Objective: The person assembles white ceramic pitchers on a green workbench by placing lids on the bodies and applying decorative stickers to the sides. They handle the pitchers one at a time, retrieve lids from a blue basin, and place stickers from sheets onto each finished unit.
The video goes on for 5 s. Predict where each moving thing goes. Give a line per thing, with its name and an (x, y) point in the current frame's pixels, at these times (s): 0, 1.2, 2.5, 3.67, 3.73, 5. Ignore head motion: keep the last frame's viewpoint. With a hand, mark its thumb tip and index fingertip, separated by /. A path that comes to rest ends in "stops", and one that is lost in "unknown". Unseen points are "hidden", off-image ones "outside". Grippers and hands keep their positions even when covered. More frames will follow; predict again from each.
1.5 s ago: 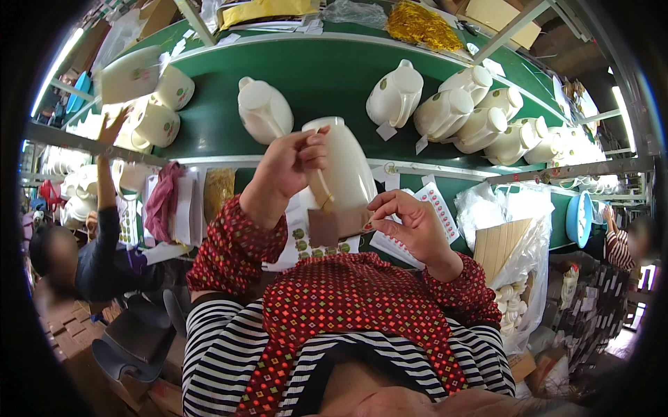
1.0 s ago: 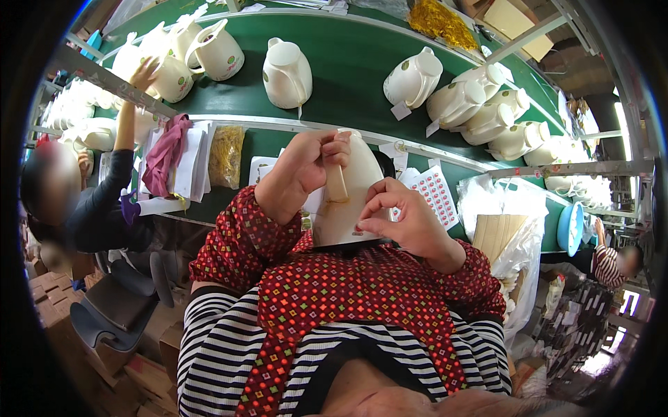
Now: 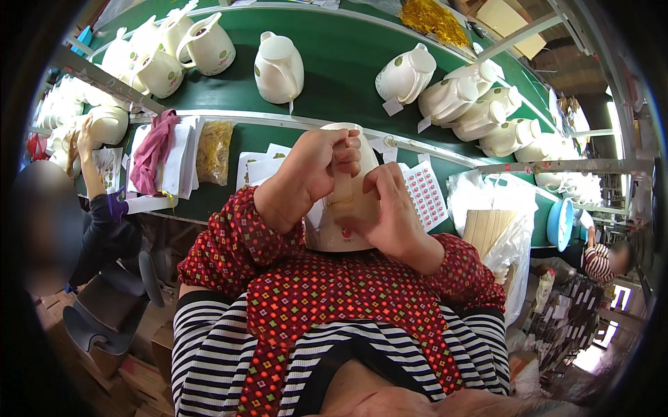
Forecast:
white pitcher with tag: (342, 190) (365, 55) (371, 56) stops
white pitcher with tag: (279, 68) (279, 68) (279, 68) (279, 68) (279, 68) (317, 167)
curled sticker sheet: (299, 172) (299, 172) (295, 176) (302, 177) (303, 180) (264, 210)
red and green sticker: hidden hidden hidden (338, 149) (342, 153) (340, 202)
left hand: (346, 130)/(354, 133) (354, 74)/(349, 76) (274, 202)/(280, 190) (270, 193)/(283, 182) (267, 201)/(281, 188) (312, 124)/(325, 133)
right hand: (345, 219)/(359, 184) (360, 187)/(362, 173) (322, 199)/(321, 143) (342, 154)/(343, 146) (349, 156)/(350, 149) (347, 186)/(348, 187)

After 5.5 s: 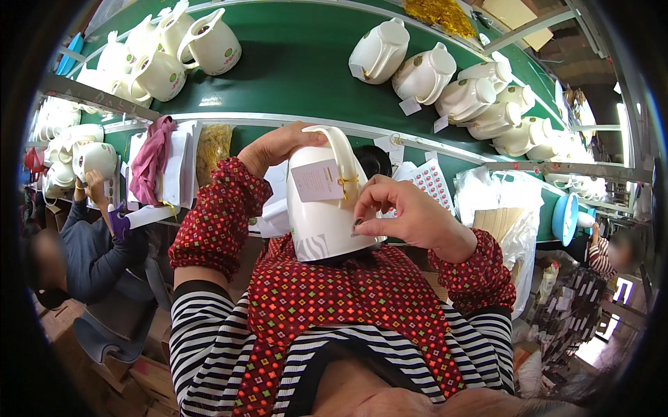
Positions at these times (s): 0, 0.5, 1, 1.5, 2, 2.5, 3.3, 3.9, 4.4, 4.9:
white pitcher with tag: (328, 196) (327, 199) (328, 196) (327, 172) (333, 41) (346, 40) (362, 53) stops
red and green sticker: (358, 223) (353, 230) (350, 228) (345, 207) hidden hidden hidden hidden hidden hidden
plastic-lined cardboard box of lids: (503, 245) (503, 245) (503, 245) (503, 245) (503, 245) (503, 245) (480, 365) (488, 317) (463, 275) (456, 273)
left hand: (323, 141)/(337, 140) (319, 144)/(334, 140) (323, 142)/(340, 136) (308, 124)/(322, 108) (321, 44)/(342, 12) (336, 77)/(348, 46) (430, 317)/(416, 322) (427, 315)/(421, 314) (390, 313)/(383, 307) (413, 350)/(403, 349)
right hand: (360, 235)/(359, 222) (356, 242)/(354, 226) (352, 241)/(355, 207) (346, 228)/(364, 155) (399, 217)/(403, 212) (413, 294)/(427, 297) (416, 339)/(428, 337) (445, 354)/(435, 342) (486, 337)/(482, 338) (564, 240)/(557, 235)

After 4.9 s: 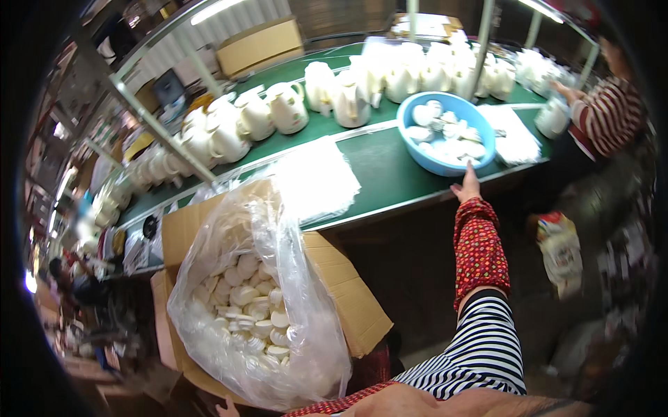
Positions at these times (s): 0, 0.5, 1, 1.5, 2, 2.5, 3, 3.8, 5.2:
blue basin of lids: (446, 133) (438, 165) (306, 304) (220, 365) (143, 340) (129, 338) (135, 265) (167, 210) (166, 210)
white pitcher lid: hidden hidden hidden hidden hidden hidden hidden (148, 220) (116, 197)
plastic-lined cardboard box of lids: (261, 302) (251, 319) (212, 344) (165, 306) (179, 322) (207, 307) (179, 289) (195, 257) (195, 257)
left hand: (225, 389)/(225, 389) (281, 404)/(274, 403) (233, 403)/(223, 385) (208, 392)/(211, 379) (158, 380)/(161, 376) (138, 368)/(147, 367) (134, 298)/(137, 293) (160, 235)/(168, 238) (126, 205)/(122, 198)
right hand: (467, 159)/(462, 167) (461, 200)/(457, 194) (386, 358)/(386, 351) (275, 389)/(277, 373) (185, 375)/(183, 359) (216, 367)/(218, 358) (180, 301)/(174, 269) (154, 229)/(154, 214) (122, 196)/(117, 196)

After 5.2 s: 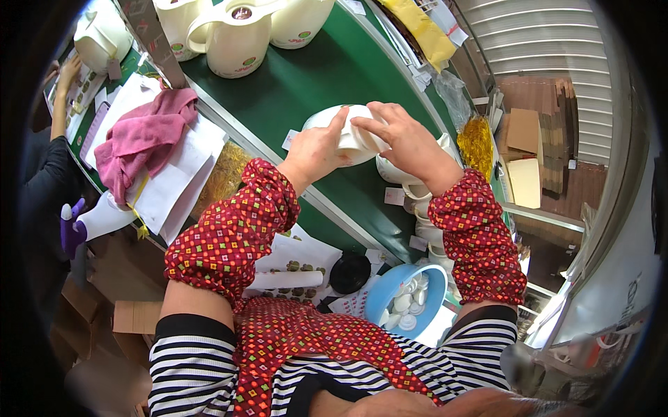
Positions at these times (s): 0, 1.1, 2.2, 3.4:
white pitcher with tag: (336, 136) (343, 137) (354, 134) (354, 134)
curled sticker sheet: (286, 279) (286, 279) (288, 280) (353, 350)
white pitcher lid: (364, 128) (364, 128) (384, 133) (384, 133)
left hand: (349, 159)/(345, 107) (344, 161)/(343, 109) (262, 283)/(266, 252) (323, 343)/(343, 351)
right hand: (379, 153)/(361, 116) (358, 151)/(368, 111) (302, 265)/(307, 241) (353, 356)/(366, 321)

